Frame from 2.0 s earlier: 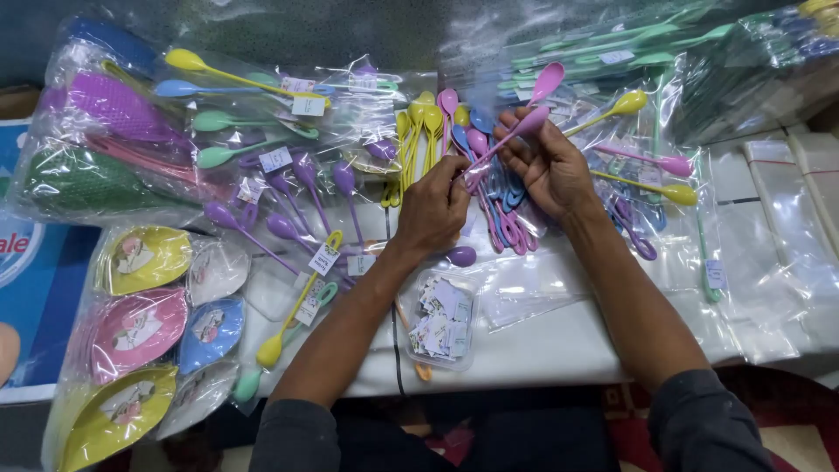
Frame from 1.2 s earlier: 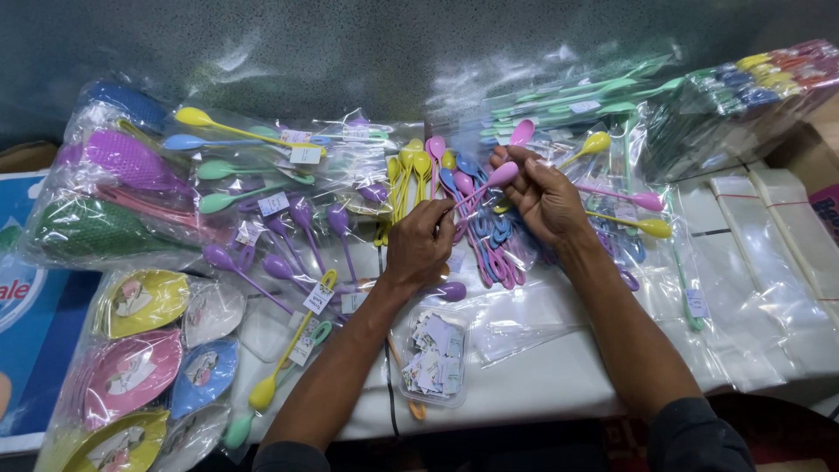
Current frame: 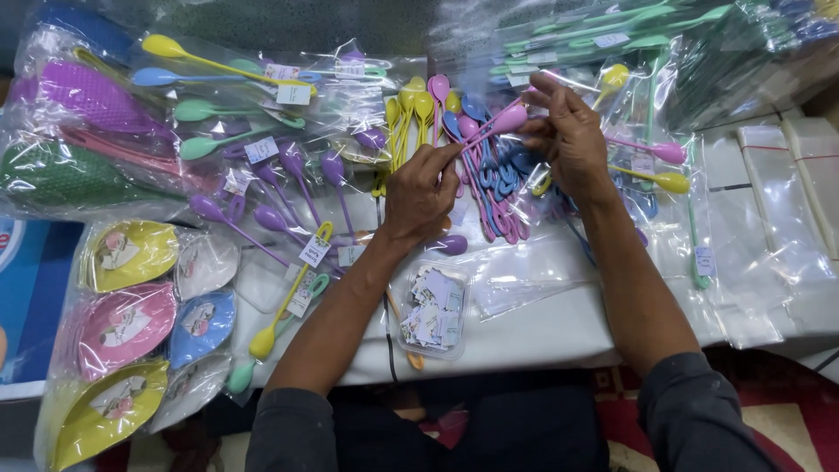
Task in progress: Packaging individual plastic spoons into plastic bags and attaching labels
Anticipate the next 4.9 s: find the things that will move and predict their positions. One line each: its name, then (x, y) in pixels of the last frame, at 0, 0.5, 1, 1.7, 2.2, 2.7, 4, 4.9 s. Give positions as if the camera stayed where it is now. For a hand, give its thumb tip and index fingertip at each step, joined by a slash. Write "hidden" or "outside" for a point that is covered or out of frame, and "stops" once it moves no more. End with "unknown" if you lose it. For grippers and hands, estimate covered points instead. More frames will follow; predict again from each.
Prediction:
right hand: (557, 93)/(536, 77) (544, 109)/(539, 97) (546, 106)/(546, 103) (547, 104)/(546, 111) (548, 104)/(544, 108) (550, 104)/(547, 112) (537, 113)/(541, 103) (546, 108)/(544, 105)

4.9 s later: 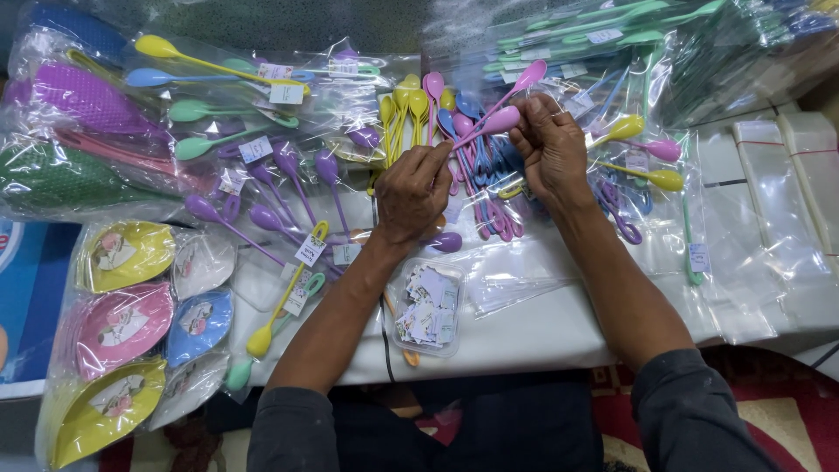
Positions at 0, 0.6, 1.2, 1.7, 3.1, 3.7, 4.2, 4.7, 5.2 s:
pink long-handled plastic spoon: (460, 144) (459, 140) (465, 135) (484, 126) (528, 101) (538, 87) (545, 86) (548, 83) (553, 84)
narrow clear plastic bag: (566, 87) (564, 78) (562, 79) (553, 82) (548, 87) (543, 84) (547, 85) (551, 81) (556, 83)
left hand: (442, 156)/(452, 146) (438, 153)/(449, 140) (449, 156)/(456, 138) (449, 156)/(455, 145) (450, 158)/(459, 143) (456, 155)/(457, 151) (454, 156)/(460, 142) (457, 152)/(466, 137) (461, 157)/(470, 138)
right hand: (541, 103)/(539, 100) (534, 102)/(534, 95) (506, 118)/(511, 103) (494, 128)/(496, 107) (521, 111)/(511, 105) (502, 119)/(494, 116) (510, 116)/(500, 108) stops

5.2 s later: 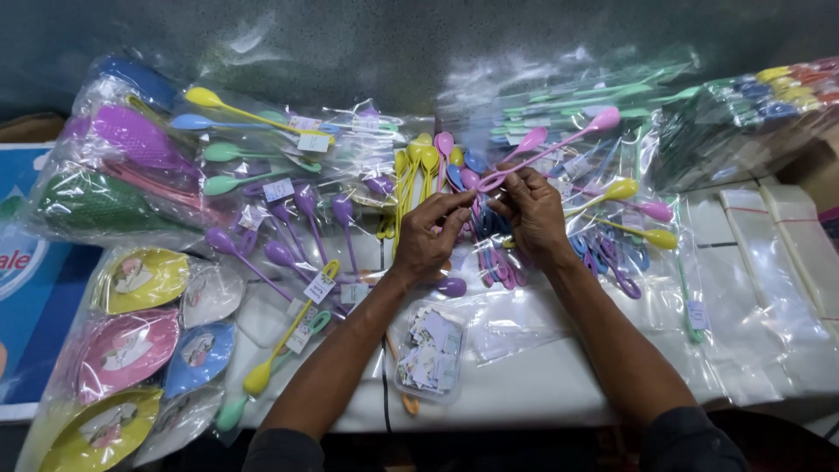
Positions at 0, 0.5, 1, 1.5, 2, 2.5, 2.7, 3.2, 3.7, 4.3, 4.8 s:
pink long-handled plastic spoon: (548, 151) (548, 152) (554, 144) (563, 166) (556, 169) (591, 159) (593, 151) (573, 132) (580, 123) (599, 130) (581, 128)
narrow clear plastic bag: (551, 149) (550, 151) (556, 142) (565, 166) (558, 169) (593, 159) (595, 151) (575, 131) (582, 122) (601, 129) (583, 127)
pink long-handled plastic spoon: (498, 167) (498, 167) (498, 167) (498, 167) (498, 167) (487, 176) (487, 177) (491, 180) (491, 192) (488, 177) (487, 192)
left hand: (465, 208)/(474, 192) (468, 212)/(473, 194) (469, 213)/(476, 193) (455, 206)/(469, 188) (464, 213)/(474, 190) (437, 196)/(448, 185) (440, 208)/(446, 201) (445, 226)/(451, 208) (448, 225)/(449, 218) (445, 212)/(446, 209) (449, 217)/(453, 207)
right hand: (514, 174)/(505, 170) (508, 177)/(500, 170) (503, 178)/(495, 172) (503, 178)/(488, 171) (507, 179)/(495, 171) (532, 167)/(525, 162) (536, 168)/(526, 165) (511, 178)/(513, 155) (518, 171)/(516, 163) (536, 167)/(531, 157) (524, 170)/(520, 164)

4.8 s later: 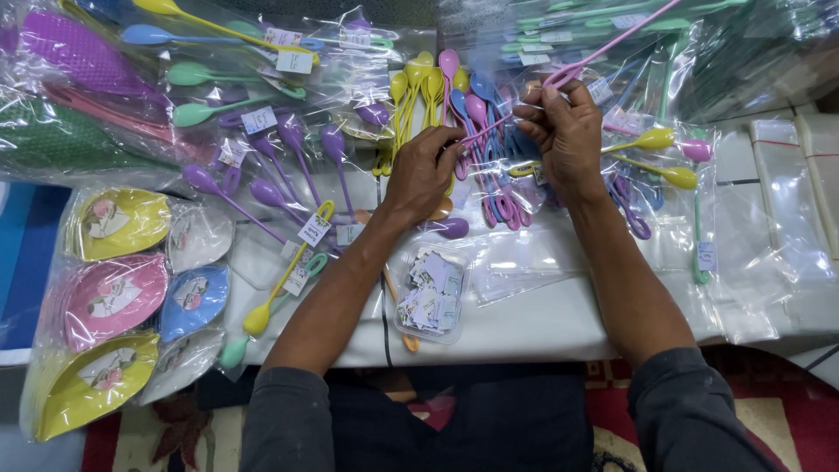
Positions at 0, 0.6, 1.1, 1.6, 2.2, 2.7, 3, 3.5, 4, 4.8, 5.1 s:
pink long-handled plastic spoon: (627, 34) (635, 63) (624, 61) (600, 65) (607, 62) (604, 64) (601, 62) (594, 58) (598, 57) (606, 53) (603, 60)
narrow clear plastic bag: (629, 33) (638, 61) (627, 59) (603, 64) (610, 61) (607, 63) (605, 61) (598, 57) (602, 55) (610, 51) (606, 58)
pink long-handled plastic spoon: (505, 118) (508, 117) (511, 120) (538, 98) stops
bagged yellow plastic spoon: (594, 152) (594, 152) (594, 152) (594, 152) (583, 195) (591, 193) stops
small white paper label: hidden hidden hidden (450, 123) (470, 123) (464, 116) (472, 120) (469, 120) (464, 114) stops
left hand: (459, 149)/(464, 137) (454, 181)/(459, 182) (464, 208)/(459, 189) (460, 138)/(454, 109) (469, 141)/(463, 114) (462, 125)/(463, 108) (466, 129)/(470, 111) (467, 130)/(474, 99) (462, 125)/(471, 95) stops
right hand: (551, 90)/(546, 82) (527, 108)/(526, 94) (528, 104)/(525, 89) (512, 120)/(517, 89) (508, 116)/(521, 97) (513, 110)/(522, 95) (506, 111)/(517, 91) (503, 113)/(514, 90) (508, 109)/(519, 86) stops

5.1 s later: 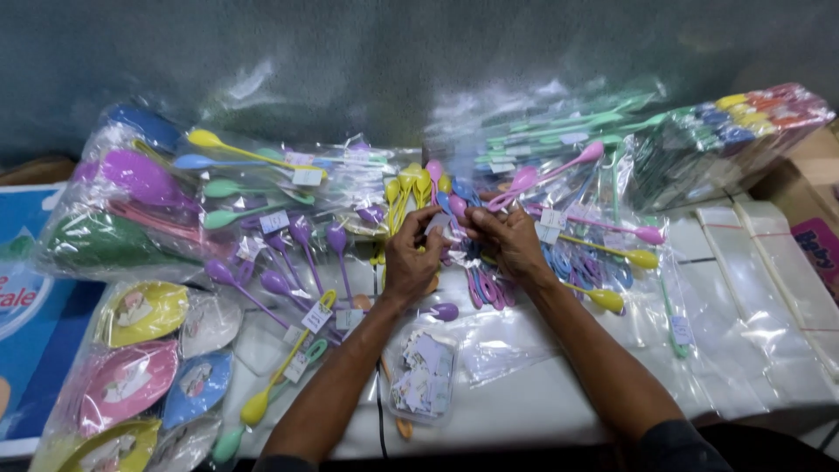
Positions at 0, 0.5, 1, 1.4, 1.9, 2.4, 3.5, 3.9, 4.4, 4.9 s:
left hand: (437, 229)/(441, 209) (439, 230)/(443, 214) (440, 230)/(442, 216) (442, 231)/(444, 218) (439, 228)/(440, 217) (447, 232)/(447, 220) (450, 233)/(451, 226) (453, 234)/(444, 207) (447, 231)/(443, 227) (446, 231)/(446, 227)
right hand: (477, 214)/(485, 197) (475, 214)/(483, 198) (474, 215)/(482, 200) (475, 216)/(483, 205) (474, 218)/(476, 204) (475, 218)/(479, 213) (475, 219)/(478, 217) (475, 220)/(480, 217) (465, 224)/(469, 220) (460, 230)/(466, 217)

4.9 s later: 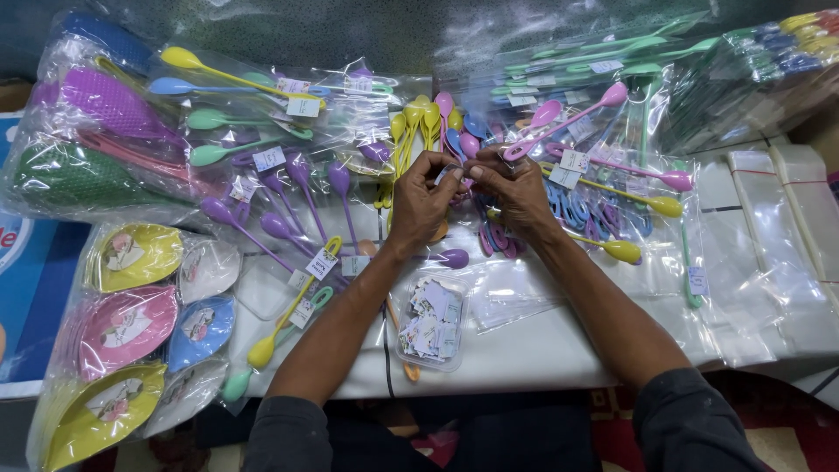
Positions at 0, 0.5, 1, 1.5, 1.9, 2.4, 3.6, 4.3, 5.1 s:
pink long-handled plastic spoon: (566, 123) (574, 122) (575, 123) (572, 123) (568, 136) (583, 136) (567, 145) stops
narrow clear plastic bag: (569, 122) (577, 121) (578, 122) (575, 122) (571, 135) (586, 135) (569, 143) stops

